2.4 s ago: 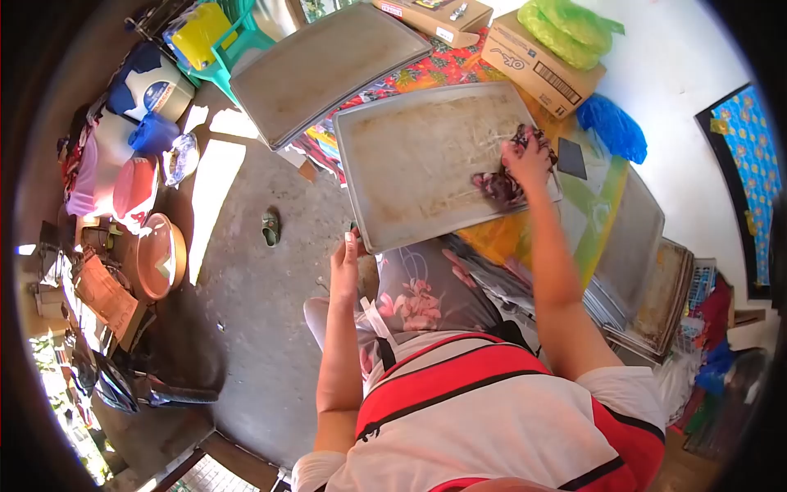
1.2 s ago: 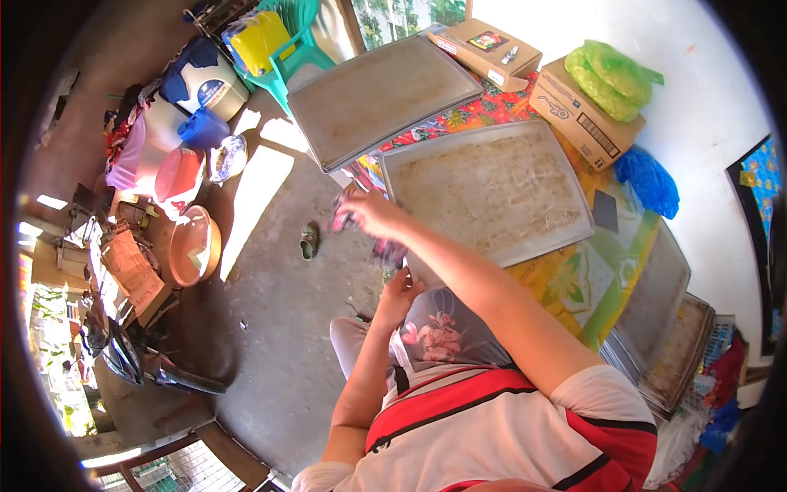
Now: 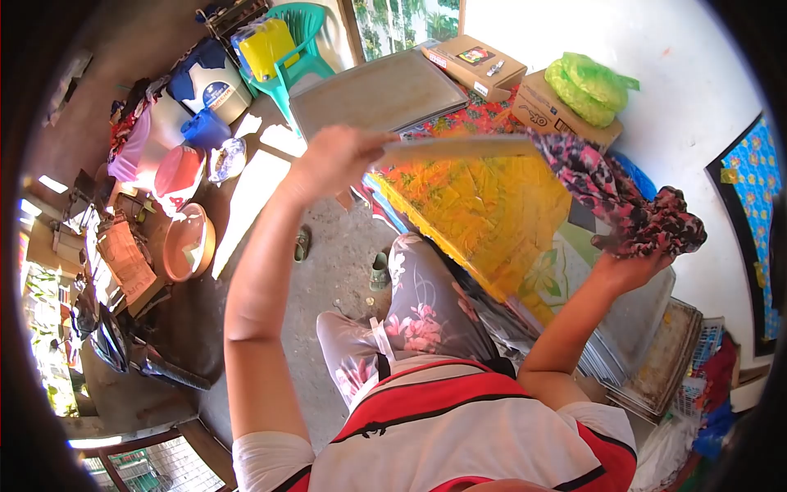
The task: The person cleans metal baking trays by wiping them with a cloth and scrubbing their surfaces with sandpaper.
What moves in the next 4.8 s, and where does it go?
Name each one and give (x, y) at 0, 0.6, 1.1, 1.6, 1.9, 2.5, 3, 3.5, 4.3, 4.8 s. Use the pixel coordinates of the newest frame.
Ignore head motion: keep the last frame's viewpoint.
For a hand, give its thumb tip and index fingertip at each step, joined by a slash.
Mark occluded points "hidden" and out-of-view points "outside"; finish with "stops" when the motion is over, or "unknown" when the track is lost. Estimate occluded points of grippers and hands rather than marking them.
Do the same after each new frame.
metal baking tray: (449, 149) (438, 134) (422, 125) (464, 124) (436, 138) (442, 126) (438, 126) (447, 118) (444, 123) (442, 125)
pink and black floral cloth: (627, 207) (539, 123) (364, 202) (394, 136) (522, 112) (434, 189) (417, 197) (406, 184) (532, 124) (493, 175)
left hand: (376, 154)/(391, 138) (410, 76)/(387, 93) (383, 82)/(380, 77) (400, 86)/(394, 77) (417, 89)/(401, 78) (408, 74)/(393, 70) stops
right hand: (667, 234)/(674, 227) (553, 113)/(561, 119) (348, 223)/(331, 212) (405, 147)/(407, 115) (513, 108)/(537, 106) (434, 181)/(442, 186) (433, 185)/(438, 171) (374, 187)/(382, 169) (535, 110)/(543, 111) (497, 159)/(491, 161)

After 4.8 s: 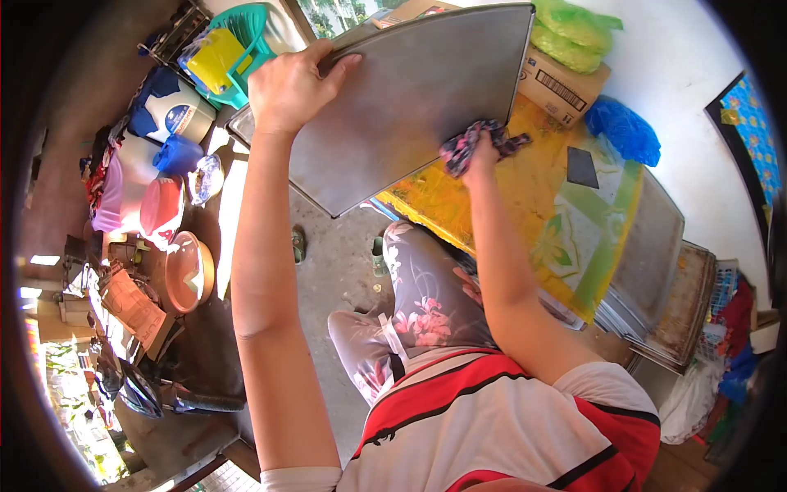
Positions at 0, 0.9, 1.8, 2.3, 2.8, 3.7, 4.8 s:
metal baking tray: (403, 108) (397, 109) (424, 97) (436, 92) (438, 94) (444, 95) (434, 104)
pink and black floral cloth: (477, 144) (469, 136) (501, 192) stops
dark square of sandpaper: (582, 167) (582, 167) (582, 167) (578, 166) (580, 127) (576, 54) (570, 58)
left hand: (355, 59)/(326, 62) (355, 58)/(325, 61) (359, 54)/(329, 54) (361, 53)/(330, 52) (362, 56)/(330, 56) (368, 61)/(335, 61) (373, 65)/(337, 72)
right hand: (478, 126)/(472, 129) (481, 106)/(483, 97) (536, 164)/(546, 160) (573, 167)/(599, 164) (582, 121)/(600, 120) (581, 49)/(595, 47) (581, 50)/(597, 44)

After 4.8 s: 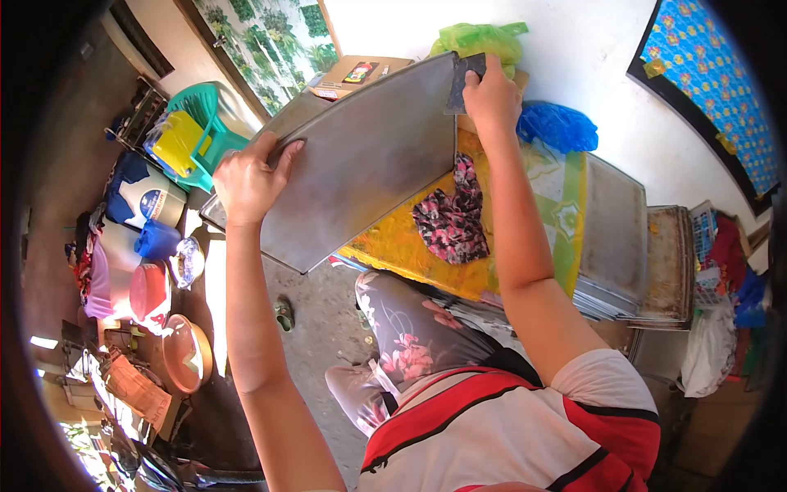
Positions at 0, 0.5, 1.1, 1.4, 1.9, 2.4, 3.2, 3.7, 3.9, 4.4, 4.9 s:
metal baking tray: (354, 164) (354, 164) (355, 165) (353, 167) (345, 161) (343, 162) (322, 176) (310, 182) (312, 181) (313, 182) (311, 188)
dark square of sandpaper: (466, 82) (466, 89) (460, 76) (460, 109) (450, 142) (450, 164) (434, 157) (437, 152) (435, 151) (423, 160) (353, 254)
left hand: (299, 143)/(273, 155) (299, 141)/(272, 156) (301, 143)/(272, 153) (301, 141)/(272, 152) (291, 133)/(270, 136) (288, 131)/(263, 141) (263, 159)/(239, 164) (256, 168)/(234, 176) (260, 163)/(239, 174) (258, 160)/(236, 171) (265, 157)/(242, 166)
right hand: (474, 71)/(489, 59) (468, 84)/(479, 72) (460, 81)/(468, 69) (461, 109)/(468, 101) (448, 148)/(457, 138) (454, 155)/(460, 150) (442, 148)/(453, 137) (443, 141)/(450, 130) (437, 141)/(444, 125) (431, 148)/(439, 140) (358, 241)/(365, 225)

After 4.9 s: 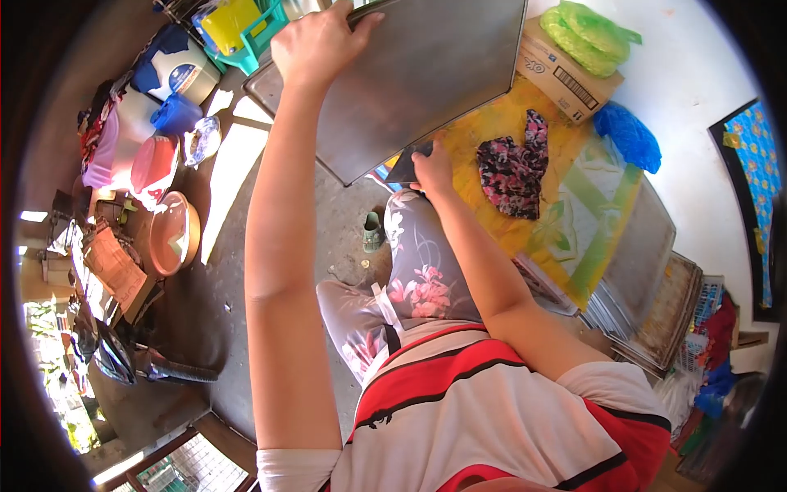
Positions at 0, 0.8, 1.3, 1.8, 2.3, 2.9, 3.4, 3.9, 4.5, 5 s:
metal baking tray: (412, 74) (408, 72) (429, 78) (432, 74) (418, 72) (417, 70) (416, 72) (419, 74) stops
dark square of sandpaper: (407, 165) (344, 99) (319, 84) (344, 61) (362, 118) (319, 126) (318, 162) (317, 168) stops
left hand: (376, 22)/(340, 23) (385, 10)/(375, 14) (394, 13)/(383, 26) (391, 10)/(391, 27) (387, 9)/(369, 28) (387, 9)/(360, 24) (390, 4)/(372, 16) (392, 8)/(373, 17) stops
right hand: (416, 154)/(427, 142) (341, 98)/(349, 82) (334, 75)/(352, 63) (344, 70)/(352, 65) (350, 140)/(351, 132) (331, 133)/(332, 123) (328, 154)/(348, 138) (322, 155)/(340, 151) (325, 160)/(340, 157) (324, 156)/(335, 154)

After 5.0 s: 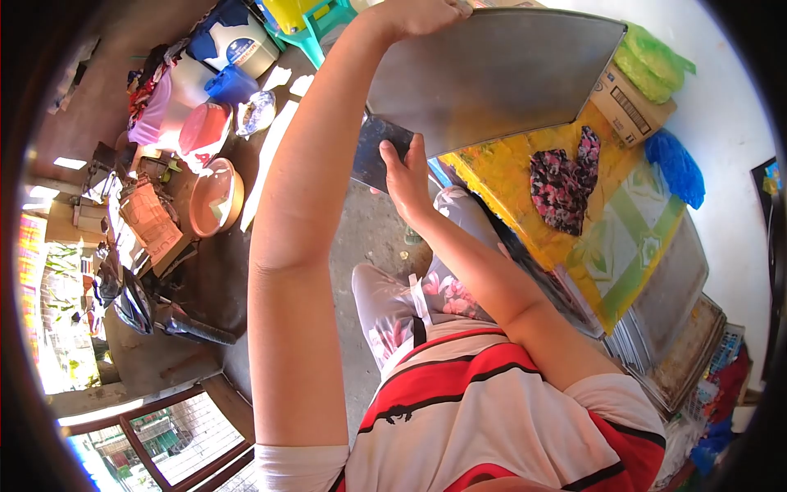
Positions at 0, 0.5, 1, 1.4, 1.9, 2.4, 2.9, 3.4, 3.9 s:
metal baking tray: (488, 77) (488, 76) (488, 78) (488, 77) (488, 77) (500, 78) (517, 76) (512, 67) (512, 60)
pink and black floral cloth: (563, 184) (563, 184) (563, 184) (563, 184) (563, 184) (563, 184) (563, 184) (551, 41) (587, 61)
dark square of sandpaper: (380, 153) (380, 154) (376, 158) (384, 167) (406, 206) (592, 172) (628, 200) stops
right hand: (384, 141)/(394, 141) (386, 143)/(397, 144) (377, 145)/(388, 145) (392, 159)/(402, 158) (410, 194)/(417, 192) (603, 171)/(604, 172) (586, 166)/(619, 159) (522, 67)/(539, 41) (601, 50)/(607, 40)

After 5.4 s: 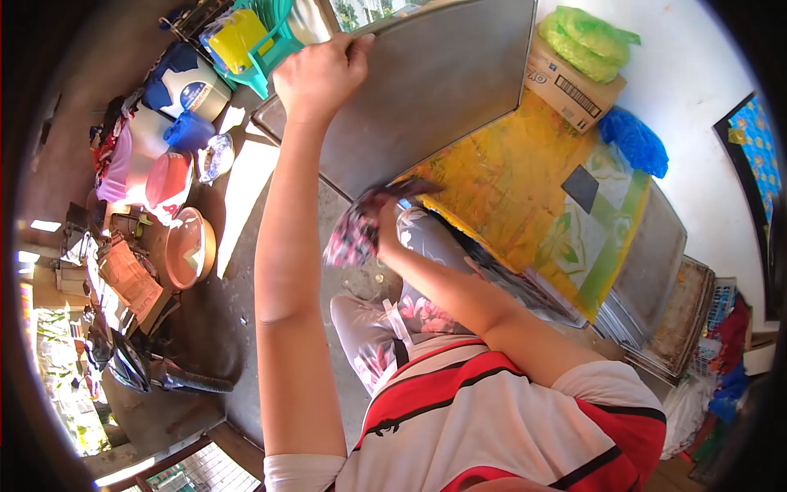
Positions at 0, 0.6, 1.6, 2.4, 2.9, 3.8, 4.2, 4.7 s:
metal baking tray: (418, 92) (448, 97) (455, 98) (457, 101) (445, 103) (431, 91) (433, 93) (444, 89)
pink and black floral cloth: (366, 221) (409, 124) (508, 81) (517, 85) (507, 75) (457, 62) (473, 59) (523, 64)
left hand: (371, 41)/(344, 54) (398, 49)/(374, 58) (408, 55)/(379, 73) (414, 56)/(385, 73) (414, 53)/(382, 70) (397, 40)/(373, 57) stops
right hand: (382, 200)/(372, 199) (410, 72)/(401, 41) (525, 23)/(520, 20) (515, 32)/(516, 27) (557, 25)/(569, 33) (450, 54)/(473, 31) (474, 47)/(471, 29) (552, 40)/(567, 37)

